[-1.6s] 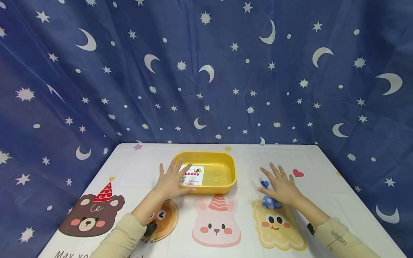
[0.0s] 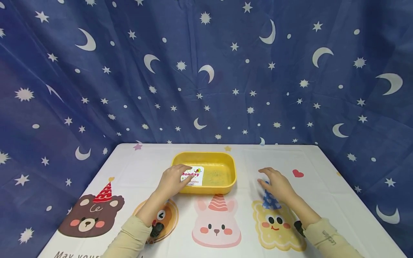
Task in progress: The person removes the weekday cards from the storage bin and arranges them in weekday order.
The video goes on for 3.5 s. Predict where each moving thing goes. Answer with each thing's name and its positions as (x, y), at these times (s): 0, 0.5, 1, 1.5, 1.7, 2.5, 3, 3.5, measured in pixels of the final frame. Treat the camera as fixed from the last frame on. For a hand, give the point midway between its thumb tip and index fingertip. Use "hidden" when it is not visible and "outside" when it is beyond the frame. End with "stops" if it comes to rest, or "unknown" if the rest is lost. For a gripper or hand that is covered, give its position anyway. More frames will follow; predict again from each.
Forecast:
left hand: (192, 173) (185, 168) (177, 168) (167, 166) (167, 167) (171, 168) stops
right hand: (258, 175) (253, 172) (245, 170) (234, 168) (229, 169) (212, 168) (205, 166) (199, 166)

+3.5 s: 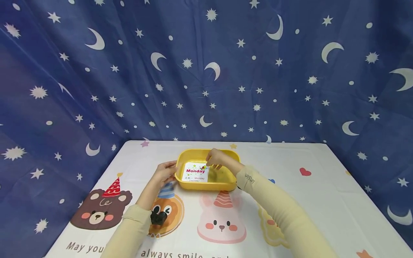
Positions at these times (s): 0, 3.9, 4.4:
white Monday card: (196, 172) (202, 164) (206, 163)
right hand: (204, 164) (211, 161) (217, 160)

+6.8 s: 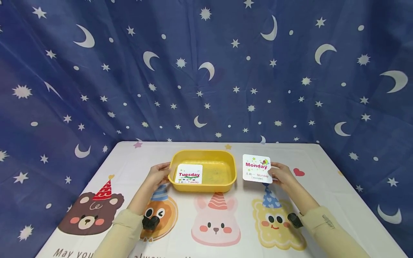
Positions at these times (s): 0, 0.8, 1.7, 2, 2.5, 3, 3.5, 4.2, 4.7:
white Monday card: (257, 168) (247, 163) stops
right hand: (268, 168) (256, 162) (256, 161) (256, 163) (256, 164) (259, 162) (255, 160) (247, 155) (238, 157)

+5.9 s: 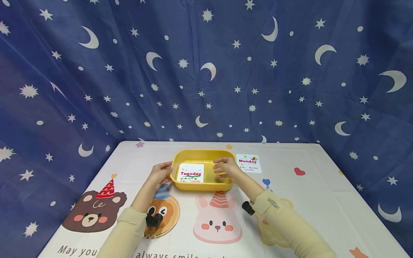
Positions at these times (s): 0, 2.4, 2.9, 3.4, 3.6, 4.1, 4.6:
white Tuesday card: (190, 173) hidden (190, 171) (190, 171) (190, 168) (193, 164) (199, 165)

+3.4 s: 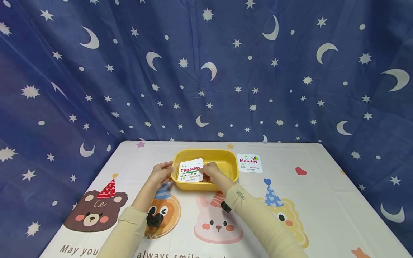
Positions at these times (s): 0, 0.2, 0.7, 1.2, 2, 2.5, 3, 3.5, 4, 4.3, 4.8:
white Tuesday card: (191, 171) (191, 168) (194, 164) (199, 165) (210, 167) (225, 173) (243, 175) (261, 176) (275, 173) (279, 169) (276, 162)

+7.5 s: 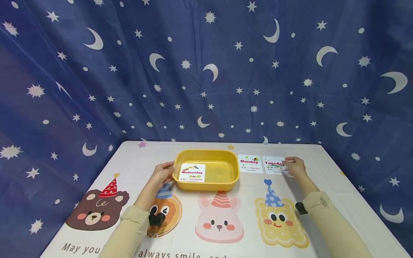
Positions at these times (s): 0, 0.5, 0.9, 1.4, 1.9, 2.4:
right hand: (284, 161) (269, 159) (258, 160) (247, 161) (234, 163) (224, 164)

